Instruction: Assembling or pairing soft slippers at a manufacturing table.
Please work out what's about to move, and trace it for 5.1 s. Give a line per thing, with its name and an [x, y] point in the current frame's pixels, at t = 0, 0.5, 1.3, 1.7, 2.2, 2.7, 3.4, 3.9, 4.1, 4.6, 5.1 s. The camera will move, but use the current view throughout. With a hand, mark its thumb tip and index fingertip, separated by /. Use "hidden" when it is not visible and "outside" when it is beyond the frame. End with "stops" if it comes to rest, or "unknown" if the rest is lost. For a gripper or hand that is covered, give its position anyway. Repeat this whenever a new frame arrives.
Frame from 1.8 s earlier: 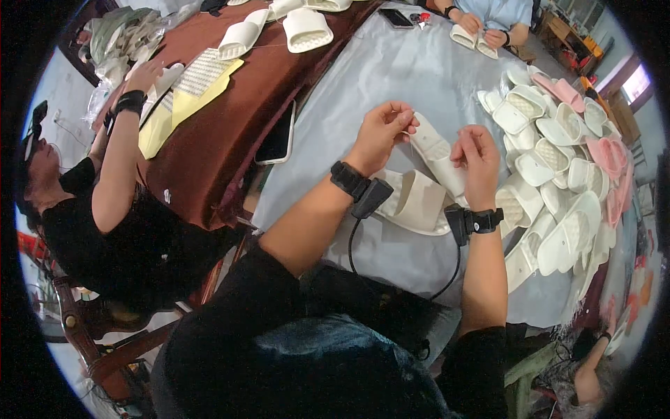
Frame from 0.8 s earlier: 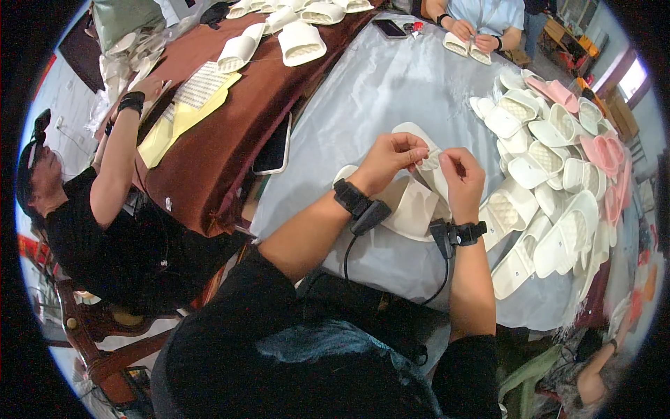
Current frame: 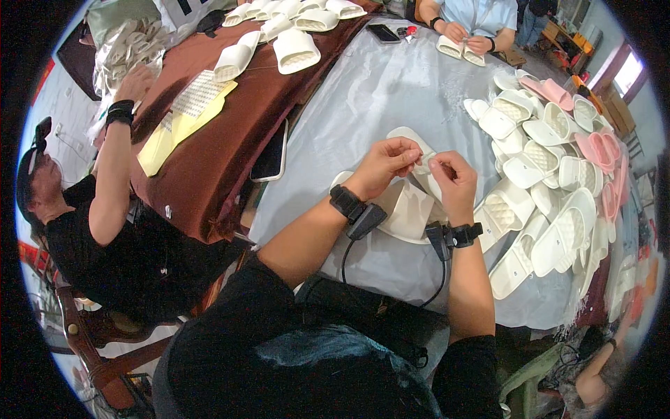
cream slide slipper: [400, 211] [400, 211] [400, 211] [400, 211] [400, 211] [400, 211] [400, 211] [401, 214] [421, 222] [600, 176] [593, 191]
cream slide slipper: [423, 168] [423, 168] [423, 168] [423, 168] [423, 168] [423, 168] [423, 168] [427, 177] [452, 185] hidden hidden
left hand: [417, 151]/[420, 154] [420, 154]/[422, 158] [419, 159]/[421, 159] [419, 162]/[420, 164] [420, 159]/[421, 157] [420, 160]/[422, 160] [404, 136]/[403, 136] [407, 139]/[406, 138] [410, 139]/[408, 139] [405, 137]/[405, 139] [360, 112]/[357, 102]
right hand: [432, 164]/[434, 165] [431, 163]/[433, 163] [427, 164]/[429, 165] [428, 165]/[429, 167] [429, 163]/[431, 164] [428, 164]/[429, 163] [417, 203]/[408, 173] [415, 221]/[418, 198] [437, 233]/[443, 206] [609, 197]/[617, 177] [481, 155]/[480, 123]

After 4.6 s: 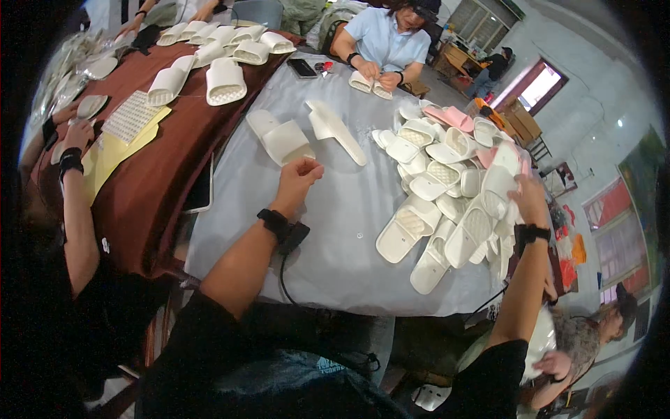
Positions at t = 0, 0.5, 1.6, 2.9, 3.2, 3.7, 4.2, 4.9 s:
cream slide slipper: [499, 180] [485, 220] stops
cream slide slipper: [282, 139] [285, 139] [296, 165] [309, 206] [316, 211] stops
cream slide slipper: [334, 131] [334, 131] [392, 146] [345, 213] stops
left hand: [321, 167]/[321, 169] [281, 145]/[278, 135] [295, 187]/[291, 151] [332, 213]/[334, 194] [340, 215]/[336, 205] [338, 213]/[333, 207] [342, 212]/[336, 207] [343, 214]/[337, 207]
right hand: [511, 195]/[517, 178] [390, 178]/[388, 151] [418, 121]/[423, 102] [342, 198]/[342, 193] [351, 199]/[349, 193] [513, 383]/[520, 381] [489, 397]/[491, 391] [505, 406]/[496, 406]

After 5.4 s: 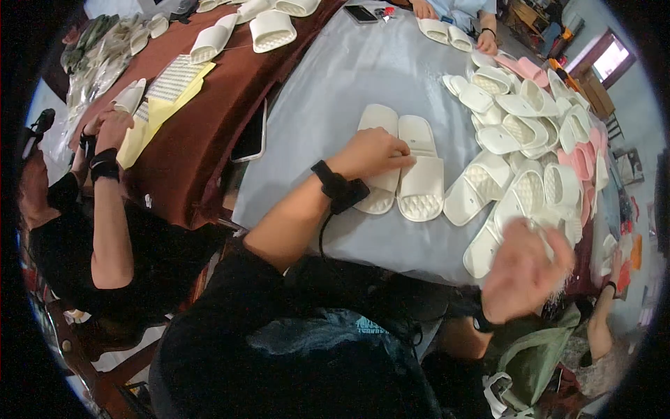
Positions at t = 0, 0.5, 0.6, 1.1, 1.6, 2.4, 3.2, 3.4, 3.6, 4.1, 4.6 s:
left hand: [410, 161]/[403, 157] [404, 169]/[396, 164] [402, 167]/[396, 163] [395, 137]/[394, 134] [395, 143]/[394, 143] [395, 148]/[390, 153] [385, 141]/[389, 132] [387, 140]/[390, 134] [388, 136]/[385, 140] [390, 135]/[388, 140] [396, 137]/[392, 141]
right hand: [519, 265]/[527, 251] [416, 232]/[417, 215] [415, 230]/[416, 215] [418, 135]/[418, 127] [437, 123]/[430, 127] [433, 125]/[432, 119] [404, 133]/[407, 133] [404, 132]/[408, 133] [404, 133]/[406, 132] [399, 135]/[401, 133] [408, 134]/[410, 133]

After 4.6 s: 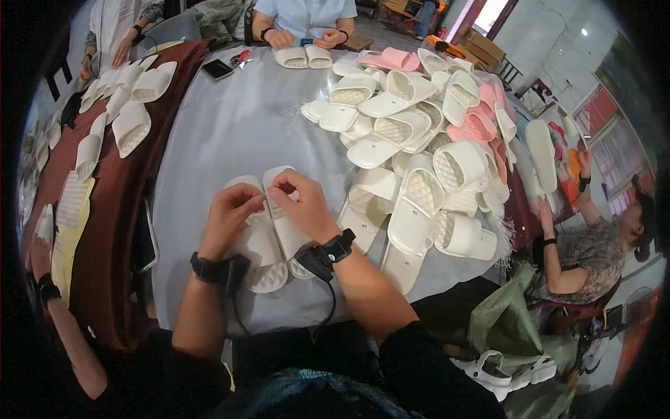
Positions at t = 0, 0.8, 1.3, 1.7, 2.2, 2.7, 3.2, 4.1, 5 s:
left hand: [262, 197]/[262, 201] [267, 202]/[267, 203] [267, 197]/[269, 199] [273, 193]/[274, 195] [273, 199]/[274, 198] [262, 200]/[263, 200] [258, 199]/[259, 200] [250, 196]/[248, 200] [251, 196]/[252, 199]
right hand: [272, 190]/[275, 187] [276, 197]/[281, 197] [276, 194]/[279, 194] [286, 187]/[289, 186] [284, 194]/[288, 192] [277, 191]/[279, 189] [271, 197]/[275, 195] [267, 195]/[271, 194] [267, 191]/[270, 190]

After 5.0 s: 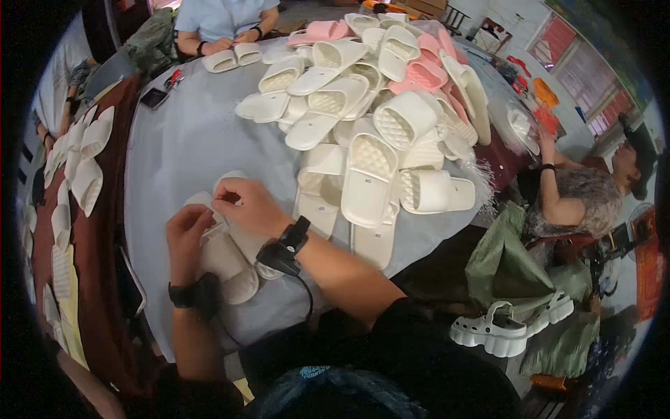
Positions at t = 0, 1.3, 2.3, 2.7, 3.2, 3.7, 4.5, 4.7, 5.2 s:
cream slide slipper: [435, 192] [435, 192] [435, 192] [435, 192] [449, 201] [429, 179] stops
cream slide slipper: [222, 252] [229, 242] [395, 69] stops
left hand: [206, 212]/[208, 214] [168, 195]/[168, 185] [190, 202]/[193, 193] [193, 204]/[195, 196] [198, 208]/[199, 195] [199, 202]/[202, 192] [198, 205]/[200, 197] [203, 205]/[204, 197] [190, 210]/[192, 200]
right hand: [217, 203]/[220, 201] [222, 251]/[235, 226] [379, 262]/[376, 218] [374, 229]/[377, 189] [405, 202]/[393, 161] [403, 249]/[400, 222] [395, 227]/[382, 198] [394, 240]/[384, 210] [426, 237]/[444, 204]

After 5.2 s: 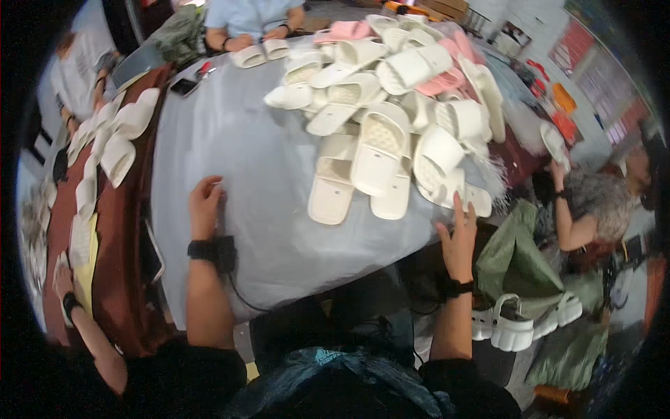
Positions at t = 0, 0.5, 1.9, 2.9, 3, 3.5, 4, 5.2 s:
cream slide slipper: [117, 159] [117, 159] [115, 161] [259, 288] [245, 290] [215, 295] [207, 299] [244, 239]
cream slide slipper: [87, 191] [87, 191] [87, 191] [246, 216] [248, 215] [235, 228] [244, 253] [282, 225]
left hand: [218, 187]/[221, 179] [216, 188]/[219, 180] [122, 165]/[135, 160] [213, 290]/[225, 294] [201, 296]/[213, 299] [186, 296]/[165, 278] [218, 283]/[195, 255] [263, 219]/[266, 183]
right hand: [439, 227]/[457, 195] [446, 214]/[459, 186] [426, 224]/[427, 211] [377, 247]/[373, 238] [370, 248]/[366, 237] [262, 276]/[236, 243] [282, 290]/[264, 267] [318, 276]/[308, 253]

